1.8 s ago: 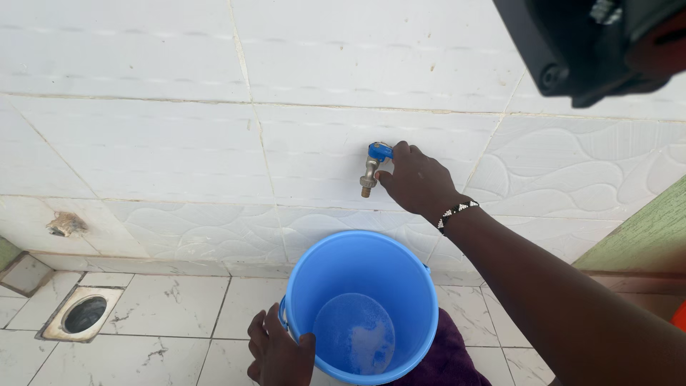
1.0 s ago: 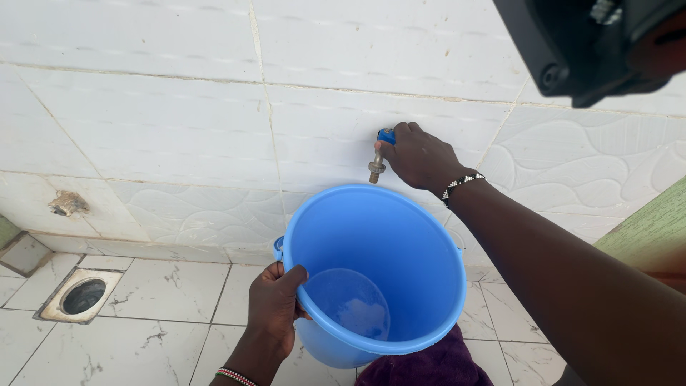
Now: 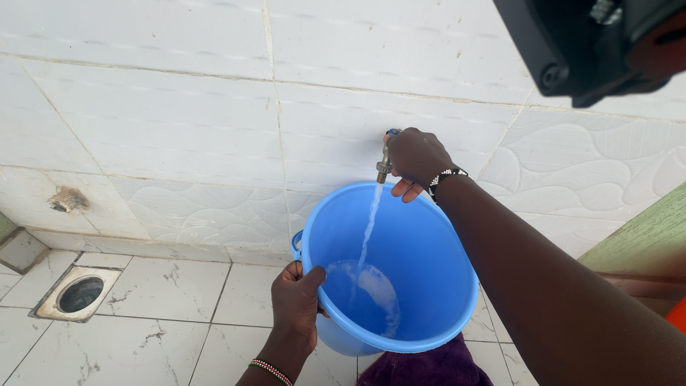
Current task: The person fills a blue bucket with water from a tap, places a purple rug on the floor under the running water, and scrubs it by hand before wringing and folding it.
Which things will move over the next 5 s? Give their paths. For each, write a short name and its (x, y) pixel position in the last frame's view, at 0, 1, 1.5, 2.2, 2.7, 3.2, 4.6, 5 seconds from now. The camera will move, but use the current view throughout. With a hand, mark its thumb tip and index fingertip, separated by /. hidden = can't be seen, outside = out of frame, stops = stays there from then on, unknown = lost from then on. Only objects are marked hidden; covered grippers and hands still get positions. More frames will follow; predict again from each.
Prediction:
blue plastic bucket: (386, 269) (372, 301) (382, 295) (398, 296) (374, 314) (361, 287) (382, 304) (380, 303)
left hand: (324, 274)/(314, 279) (326, 274)/(314, 286) (320, 280)/(309, 284) (331, 284)/(327, 288) (339, 268)/(330, 279) (301, 275)/(287, 278) (327, 296)/(320, 290) (326, 293)/(318, 290)
right hand: (389, 136)/(394, 159) (391, 132)/(400, 159) (399, 143)/(399, 159) (392, 140)/(398, 164) (391, 143)/(399, 165) (388, 146)/(396, 168) (372, 139)/(385, 153) (376, 133)/(393, 138)

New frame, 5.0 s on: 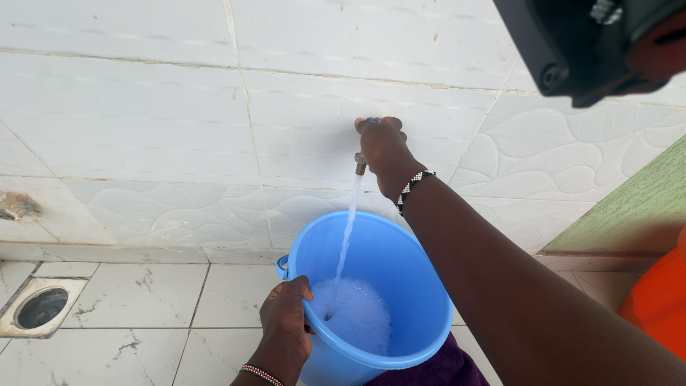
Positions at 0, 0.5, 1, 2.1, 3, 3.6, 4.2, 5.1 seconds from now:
blue plastic bucket: (367, 297) (354, 304) (340, 298) (339, 297) stops
left hand: (310, 290)/(302, 286) (297, 306)/(290, 301) (277, 301)/(271, 303) (275, 299)/(271, 301) (273, 297)/(270, 301) stops
right hand: (361, 121)/(378, 126) (356, 150)/(385, 128) (357, 147)/(389, 118) (351, 149)/(387, 115) (352, 145)/(386, 114) stops

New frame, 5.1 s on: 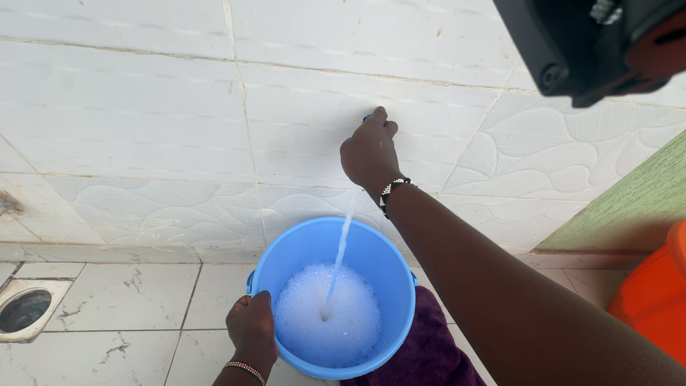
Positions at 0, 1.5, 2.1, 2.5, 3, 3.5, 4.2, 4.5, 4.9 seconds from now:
blue plastic bucket: (332, 297) (237, 304) (216, 315) stops
blue tap lever handle: (368, 118) (440, 148) (440, 148) (440, 148) (436, 147) (432, 147) hidden hidden hidden
purple plush rug: (431, 354) (431, 354) (380, 367) (379, 370) (383, 377) (395, 341) (392, 338) (389, 329) (372, 342)
left hand: (266, 298)/(263, 302) (153, 340)/(144, 336) outside (309, 347)/(316, 352) outside/(334, 367) (280, 361)/(277, 363) (322, 370)/(304, 336) (314, 367)/(315, 346) (267, 346)/(265, 317)
right hand: (358, 145)/(386, 114) (416, 240)/(413, 243) outside/(417, 384) (411, 376)/(424, 362) (433, 368)/(439, 360) (449, 141)/(441, 142) (412, 314)/(424, 329) (427, 384)/outside outside

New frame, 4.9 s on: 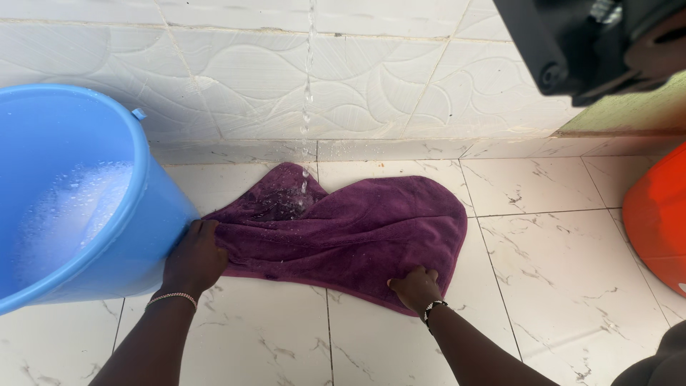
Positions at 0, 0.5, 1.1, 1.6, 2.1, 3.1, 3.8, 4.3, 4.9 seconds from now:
blue plastic bucket: (80, 198) (80, 198) (80, 198) (80, 198) outside (38, 240) stops
purple plush rug: (341, 236) (306, 279) (318, 276) (332, 214) (334, 213) (351, 256) (301, 281) (289, 265) (308, 246)
left hand: (219, 250)/(213, 222) (246, 282)/(234, 256) (252, 272)/(247, 241) (210, 238)/(214, 213) (91, 240)/(124, 217) (66, 312)/(88, 294) (227, 291)/(208, 272) (214, 226)/(203, 206) (295, 290)/(268, 269)
right hand: (386, 282)/(416, 274) outside (424, 252)/(436, 250) (378, 237)/(384, 222) (327, 290)/(318, 252) (392, 331)/(394, 328) (370, 274)/(374, 248) (362, 253)/(370, 216) (376, 250)/(377, 221)

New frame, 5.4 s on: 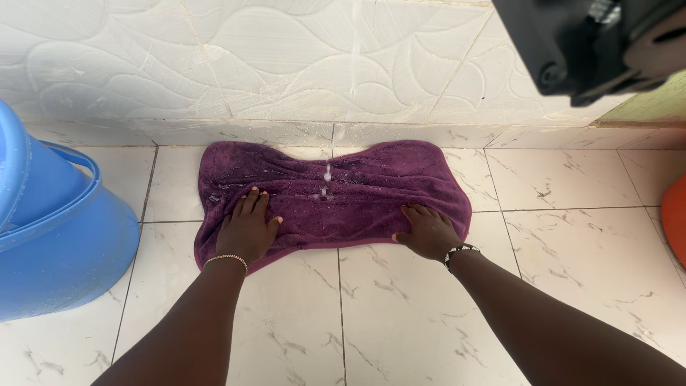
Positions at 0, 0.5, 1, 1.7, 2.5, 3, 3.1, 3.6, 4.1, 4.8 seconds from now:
purple plush rug: (332, 202) (336, 196) (361, 193) (365, 204) (310, 253) (367, 278) (369, 279) (364, 287) (363, 286) (347, 280)
left hand: (281, 220)/(266, 194) (302, 236)/(285, 212) (320, 245)/(312, 213) (304, 267)/(305, 234) (248, 238)/(219, 229) (351, 246)/(335, 220) (345, 269)/(334, 237) (327, 308)/(315, 276) (320, 269)/(302, 246) (295, 224)/(266, 198)
right hand: (394, 236)/(402, 203) (385, 244)/(395, 214) (410, 251)/(424, 223) (429, 274)/(432, 252) (398, 267)/(381, 232) (394, 268)/(396, 252) (395, 262)/(394, 227) (405, 266)/(411, 250) (387, 280)/(392, 247) (357, 257)/(357, 229)

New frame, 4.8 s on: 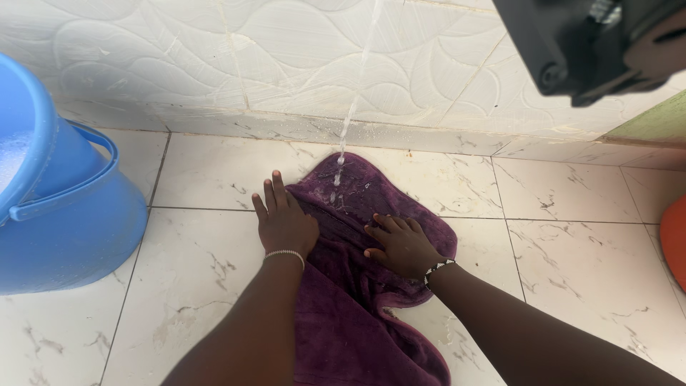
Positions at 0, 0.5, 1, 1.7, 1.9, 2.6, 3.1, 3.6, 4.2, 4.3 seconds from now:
purple plush rug: (354, 277) (347, 267) (401, 244) (395, 238) (411, 218) (427, 250) (399, 223) (406, 229) (414, 234) (417, 231)
left hand: (306, 217)/(280, 189) (325, 294)/(286, 272) (314, 233)/(296, 204) (301, 225)/(286, 197) (333, 257)/(315, 229) (339, 249)/(346, 223) (291, 220)/(295, 188) (340, 251)/(340, 221) (320, 262)/(311, 224) (316, 261)/(306, 221)
right hand: (365, 255)/(367, 227) (391, 249)/(388, 218) (451, 255)/(456, 244) (332, 293)/(338, 257) (348, 238)/(360, 209) (354, 310)/(373, 274) (349, 254)/(350, 220) (406, 293)/(402, 273) (381, 280)/(371, 253) (355, 274)/(352, 239)

